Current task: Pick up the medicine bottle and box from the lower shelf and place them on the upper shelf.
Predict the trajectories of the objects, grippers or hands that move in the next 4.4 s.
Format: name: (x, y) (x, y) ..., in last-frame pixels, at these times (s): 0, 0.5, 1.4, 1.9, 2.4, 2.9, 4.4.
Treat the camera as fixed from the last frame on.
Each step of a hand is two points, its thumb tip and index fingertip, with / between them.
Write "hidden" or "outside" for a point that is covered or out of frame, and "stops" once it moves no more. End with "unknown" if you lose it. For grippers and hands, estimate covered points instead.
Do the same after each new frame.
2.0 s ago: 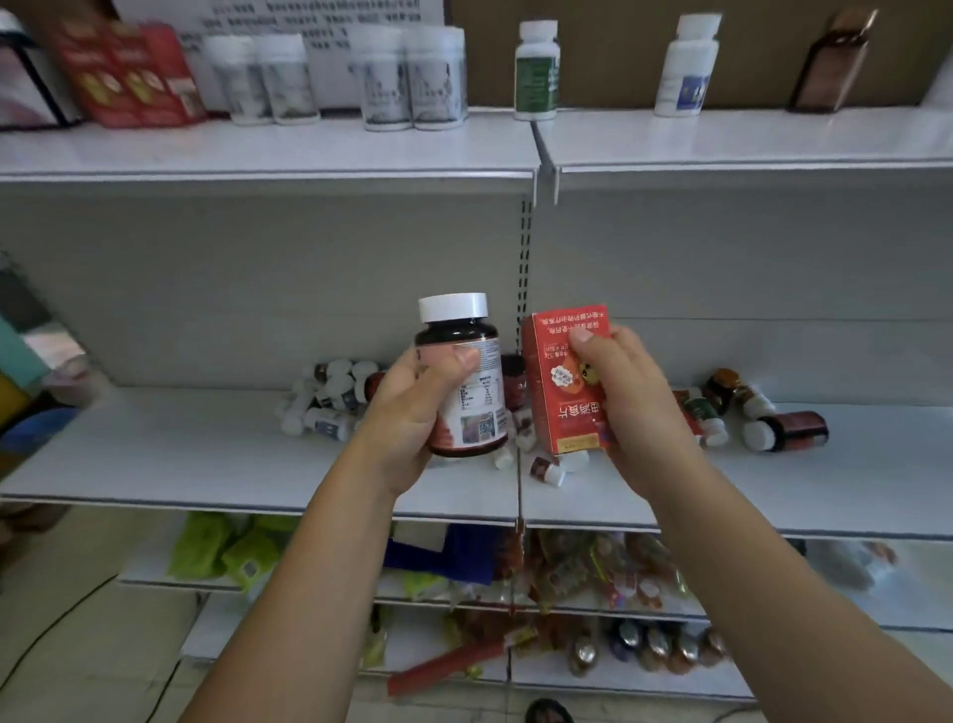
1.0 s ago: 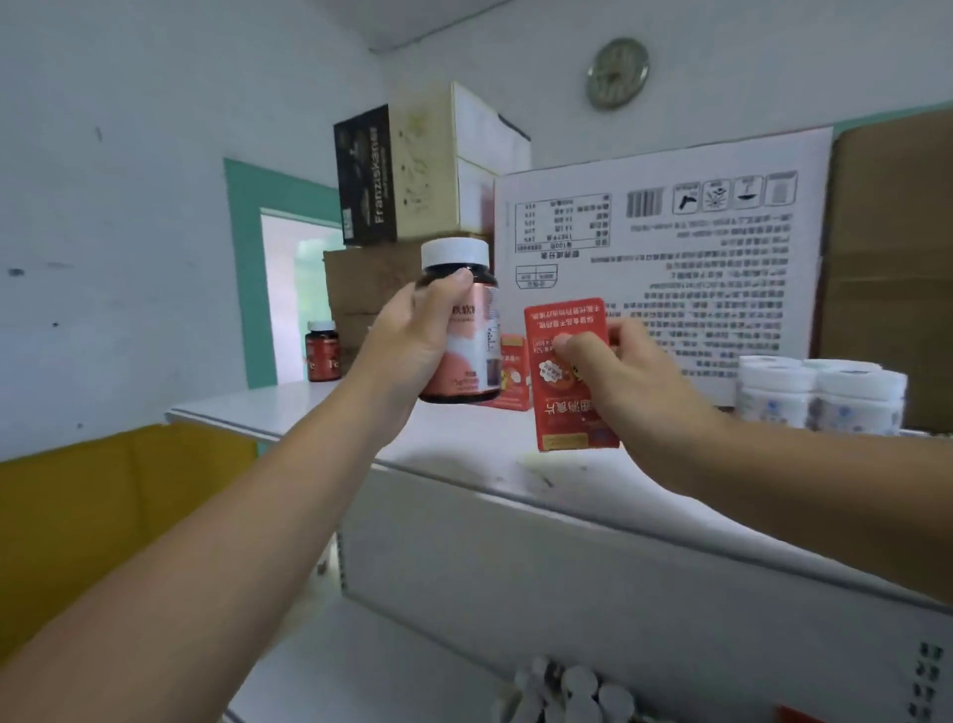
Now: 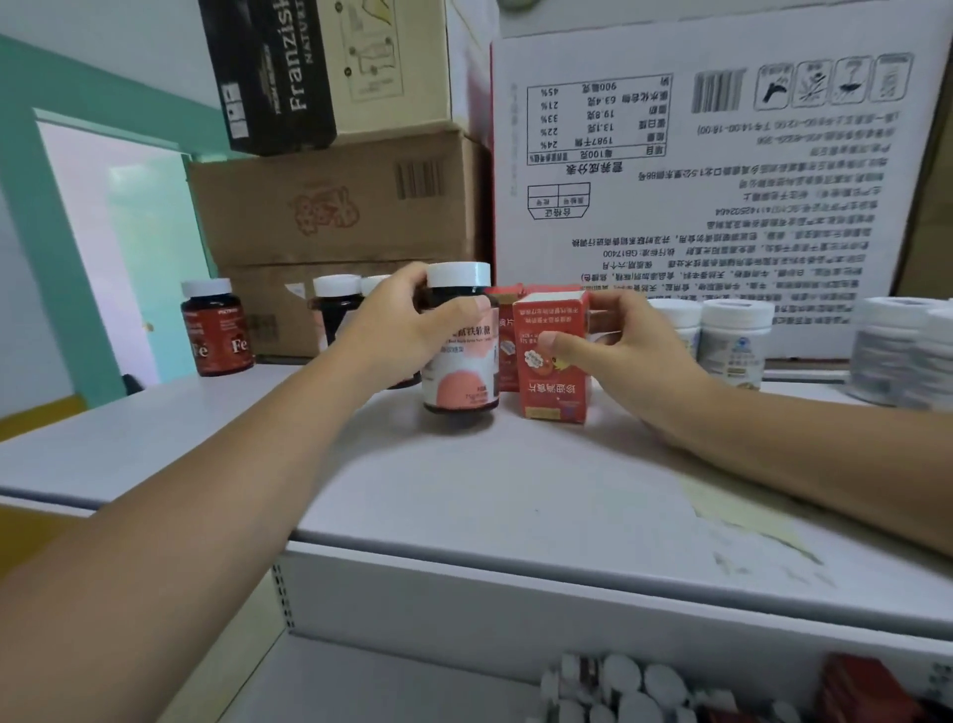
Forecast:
dark bottle with pink and white label: (460, 340) (461, 359) (347, 331) (351, 350) (351, 349) (361, 350) (361, 350)
left hand: (493, 297)/(467, 287) (484, 319)/(468, 307) (374, 297)/(366, 290) (373, 324)/(374, 294) (372, 361)/(366, 350) (321, 536)/(305, 462) outside/(554, 719)
right hand: (537, 334)/(571, 296) (541, 348)/(575, 295) (409, 452)/(388, 424) (413, 453)/(392, 427) (410, 450)/(405, 425) (808, 592)/(787, 590) outside

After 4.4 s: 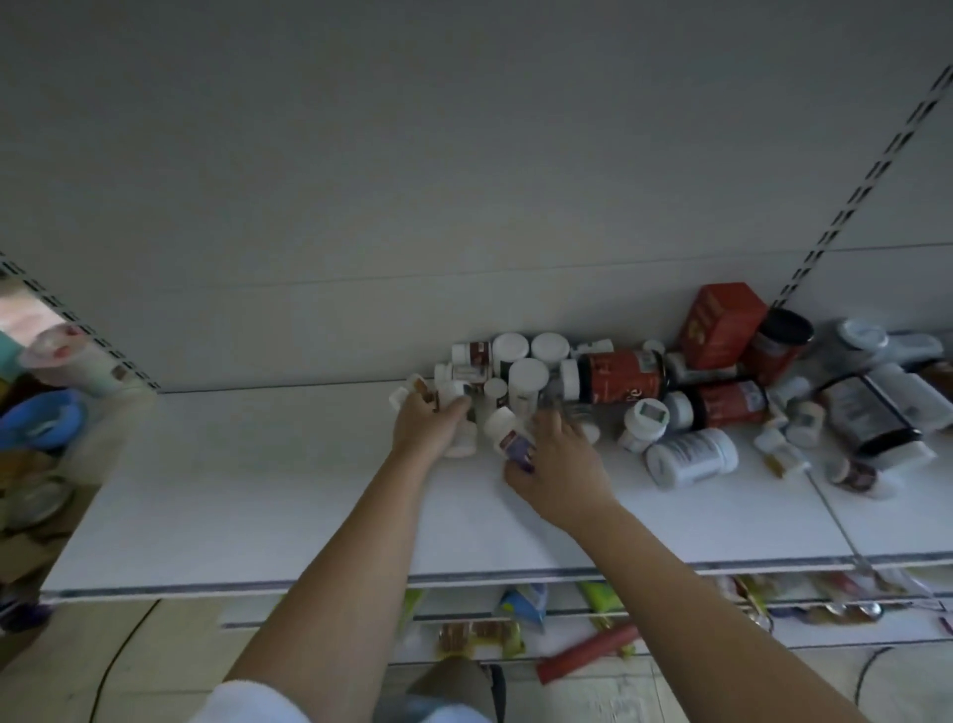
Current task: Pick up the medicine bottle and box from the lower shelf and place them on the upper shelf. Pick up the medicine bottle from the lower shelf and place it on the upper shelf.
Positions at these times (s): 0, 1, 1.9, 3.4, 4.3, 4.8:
white bottle with green label: (457, 420) hidden hidden outside outside outside
white bottle with blue label: (511, 437) hidden hidden outside outside outside

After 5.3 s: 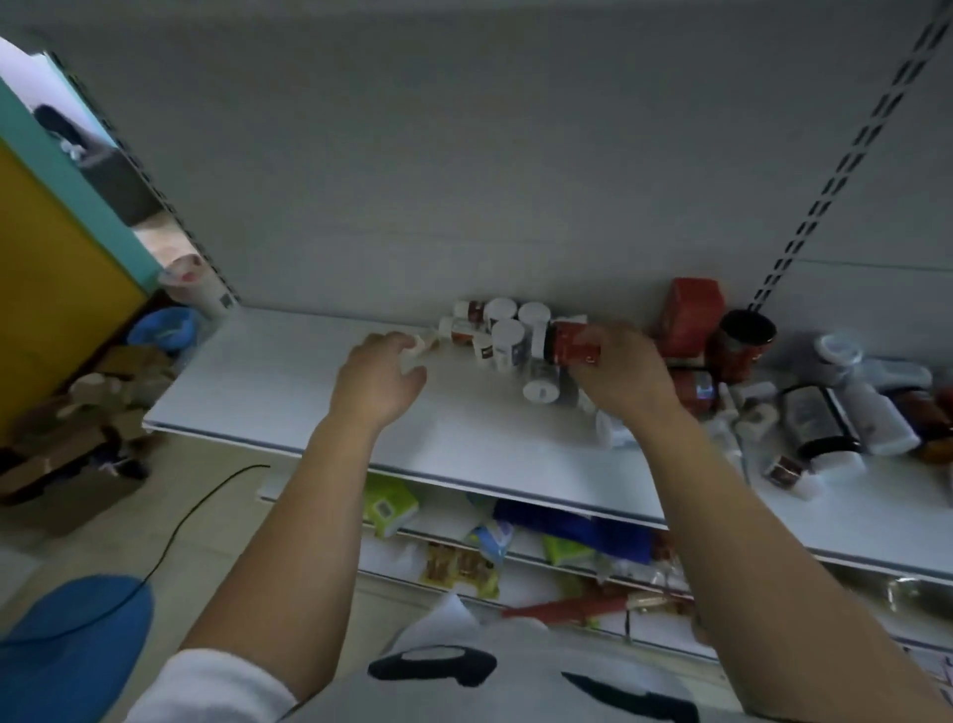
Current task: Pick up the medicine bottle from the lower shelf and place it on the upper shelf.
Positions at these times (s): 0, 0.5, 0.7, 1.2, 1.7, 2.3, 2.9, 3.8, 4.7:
small white bottle with yellow label: (421, 343) (425, 340) (436, 340) (404, 320) (455, 357) (657, 310) hidden outside outside
white bottle with blue label: (508, 344) (508, 344) (508, 348) (526, 299) (583, 369) (859, 281) hidden outside outside
left hand: (422, 371)/(410, 345) (426, 352)/(420, 329) (440, 345)/(430, 336) (424, 323)/(419, 321) (456, 335)/(472, 340) unknown
right hand: (576, 361)/(577, 364) (498, 353)/(486, 335) (502, 347)/(491, 331) (515, 286)/(501, 288) (568, 351)/(538, 358) unknown

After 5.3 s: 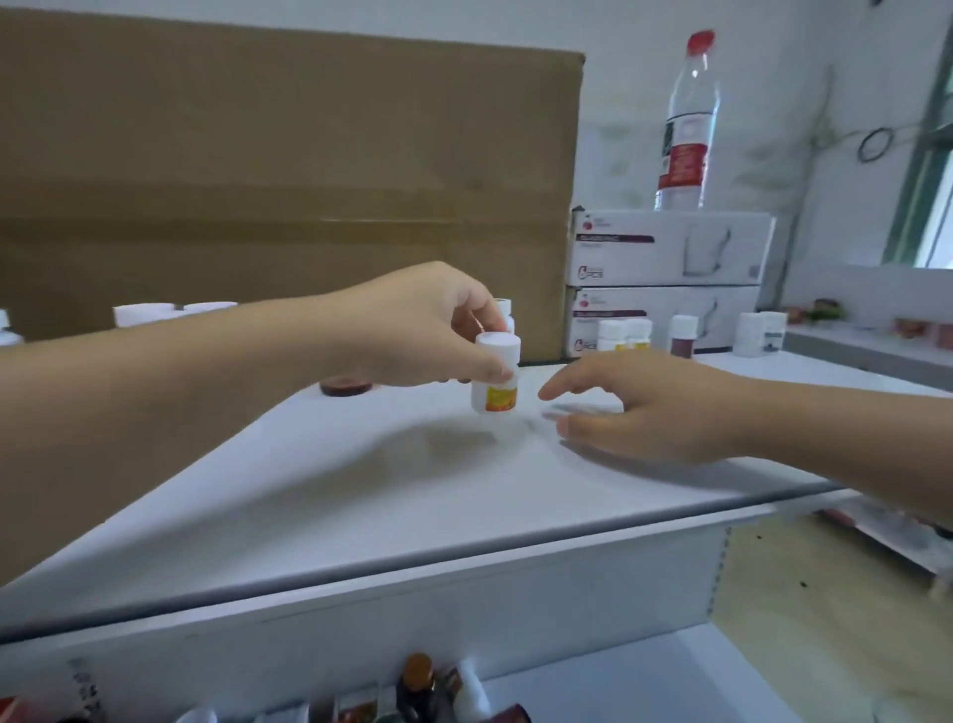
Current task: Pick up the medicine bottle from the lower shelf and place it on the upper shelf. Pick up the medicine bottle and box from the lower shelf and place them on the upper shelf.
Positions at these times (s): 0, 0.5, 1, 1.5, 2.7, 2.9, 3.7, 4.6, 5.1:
small white bottle with yellow label: (496, 373) (659, 340) (636, 350) stops
small white bottle: outside outside outside outside outside outside outside hidden (823, 368)
red medicine box: outside outside outside outside outside outside outside outside (855, 353)
left hand: (515, 367)/(508, 352) (667, 334)/(653, 330) (645, 343)/(632, 322) (643, 334)/(627, 304) outside outside outside unknown
right hand: (552, 414)/(531, 391) (722, 388)/(687, 374) (717, 388)/(683, 376) (725, 387)/(692, 374) outside outside outside unknown

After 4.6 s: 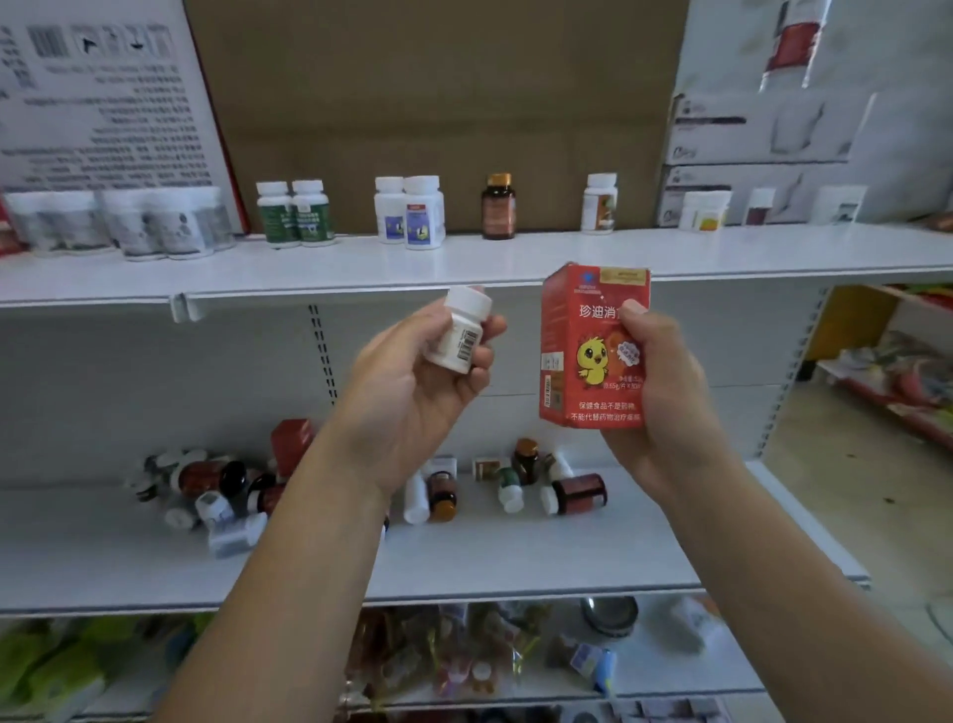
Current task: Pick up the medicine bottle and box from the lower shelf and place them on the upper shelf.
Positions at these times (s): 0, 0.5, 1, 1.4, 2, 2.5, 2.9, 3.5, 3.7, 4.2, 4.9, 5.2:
small white bottle: (457, 329) (770, 167) (790, 182) (753, 199) (745, 206) (769, 194) hidden hidden hidden hidden hidden hidden
red medicine box: (594, 347) (845, 172) (854, 183) (838, 195) (838, 194) (833, 182) (568, 196) outside outside outside outside outside
left hand: (448, 311)/(485, 304) (774, 158)/(766, 174) (788, 186)/(775, 183) (737, 203)/(733, 199) (729, 209)/(730, 196) (711, 190)/(691, 190) (473, 251)/(463, 242) outside outside outside outside outside
right hand: (611, 305)/(573, 306) (852, 139)/(824, 145) (843, 155)/(832, 159) (832, 167)/(805, 177) (829, 167)/(806, 177) (813, 161)/(807, 159) (557, 165)/(554, 159) outside outside outside outside outside

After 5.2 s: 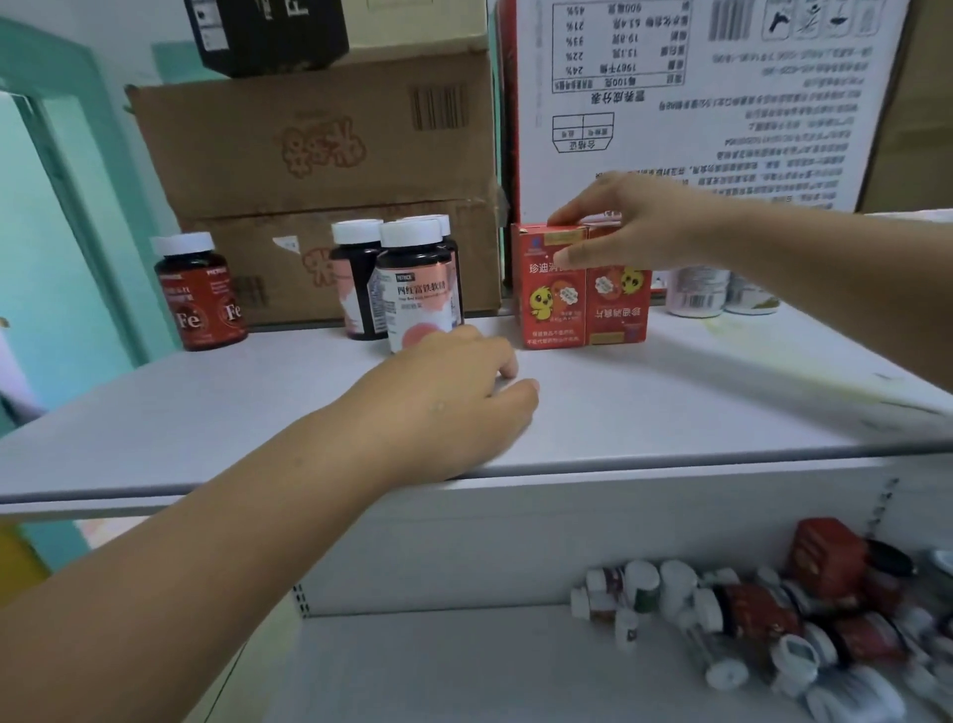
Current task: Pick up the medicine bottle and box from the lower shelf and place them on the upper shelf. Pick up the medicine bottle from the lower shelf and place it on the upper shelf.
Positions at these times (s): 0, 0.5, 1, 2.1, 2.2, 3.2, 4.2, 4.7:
red medicine box: (551, 286) (575, 270) hidden hidden hidden hidden hidden hidden
left hand: (533, 377)/(525, 383) (657, 367)/(641, 374) outside outside outside outside outside outside
right hand: (553, 253)/(548, 225) (769, 341)/(742, 336) outside outside outside outside outside outside

